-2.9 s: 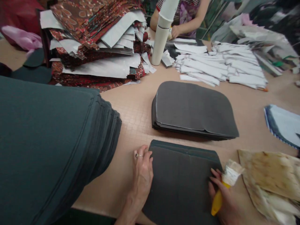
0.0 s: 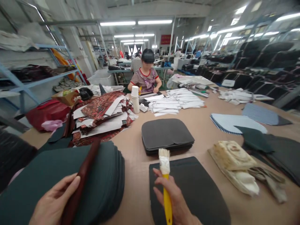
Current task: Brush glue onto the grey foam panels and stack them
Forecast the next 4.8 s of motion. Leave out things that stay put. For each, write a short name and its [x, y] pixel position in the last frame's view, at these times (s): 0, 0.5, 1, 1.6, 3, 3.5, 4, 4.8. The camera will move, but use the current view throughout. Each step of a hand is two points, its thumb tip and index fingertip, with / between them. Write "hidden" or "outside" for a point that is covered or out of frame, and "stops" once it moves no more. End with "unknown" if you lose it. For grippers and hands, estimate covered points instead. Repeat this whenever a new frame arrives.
yellow-handled glue brush: [166, 178] [182, 172] [226, 191] [175, 127] [153, 112] [180, 109] [188, 113] [172, 125]
dark green leather panel: [118, 186] [146, 183] [178, 200] [186, 171] stops
right hand: [158, 189]/[155, 185] [167, 180]/[168, 165] [216, 196]/[214, 185] [169, 126]/[165, 128] [151, 114]/[151, 114] [177, 110]/[176, 111] [183, 112]/[183, 113] [166, 126]/[165, 125]

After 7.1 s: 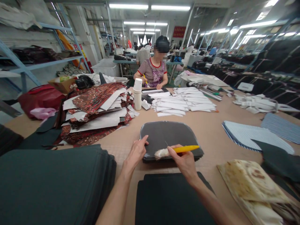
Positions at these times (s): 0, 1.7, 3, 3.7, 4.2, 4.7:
yellow-handled glue brush: [176, 151] [276, 159] [291, 217] [250, 211] [241, 213] [238, 210]
grey foam panel: [170, 139] [201, 144] [199, 171] [185, 196] [183, 202] [179, 200]
left hand: [142, 147]/[148, 137] [176, 162]/[146, 128] [180, 222]/[173, 202] [159, 221]/[143, 191] outside/[150, 204] [156, 223]/[149, 202]
right hand: [166, 147]/[167, 151] [250, 162]/[245, 154] [268, 208]/[266, 185] [235, 215]/[234, 192] [229, 219]/[227, 197] [229, 218]/[224, 198]

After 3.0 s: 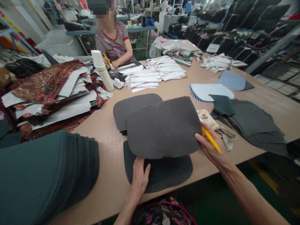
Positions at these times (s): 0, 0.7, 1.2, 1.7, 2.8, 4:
yellow-handled glue brush: [208, 135] [192, 142] [190, 146] [188, 144] [187, 142] [186, 145]
grey foam panel: [163, 128] [155, 148] [156, 153] [155, 152] [157, 152] [154, 157]
left hand: [149, 164]/[146, 155] [132, 169]/[121, 156] [135, 174]/[130, 163] [134, 172]/[129, 161] [135, 170]/[130, 161] [133, 182]/[134, 169]
right hand: [196, 135]/[199, 122] [184, 147]/[186, 134] [183, 151]/[183, 139] [182, 151]/[181, 140] [183, 150]/[179, 139] [181, 153]/[180, 143]

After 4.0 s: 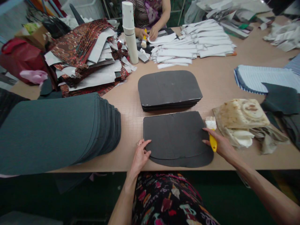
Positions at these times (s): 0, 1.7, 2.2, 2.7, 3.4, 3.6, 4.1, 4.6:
yellow-handled glue brush: [212, 133] [211, 142] [189, 131] [207, 137] [207, 141] [207, 141] [208, 140] [213, 136]
grey foam panel: [175, 136] [175, 145] [175, 135] [177, 132] [183, 125] [184, 125] [185, 125] [177, 132]
right hand: [203, 139]/[203, 130] [205, 143]/[202, 139] [188, 133]/[186, 134] [201, 137]/[199, 134] [200, 143]/[197, 139] [200, 143]/[197, 139] [202, 142]/[199, 139] [202, 139]/[202, 133]

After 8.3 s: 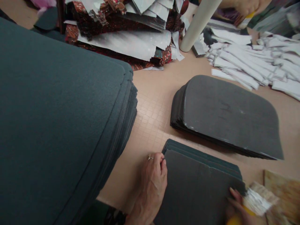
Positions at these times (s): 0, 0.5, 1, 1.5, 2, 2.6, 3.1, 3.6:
yellow-handled glue brush: [248, 209] [248, 210] [247, 210] [247, 211] [245, 191] [241, 188] [249, 198] [248, 217]
grey foam panel: [197, 194] [198, 192] [209, 209] stops
left hand: [161, 162]/[164, 162] [160, 160]/[164, 159] [173, 165]/[177, 155] [186, 172]/[191, 155] [187, 171]/[193, 155] [192, 171]/[196, 153] [193, 193]/[202, 177] [200, 202]/[207, 182]

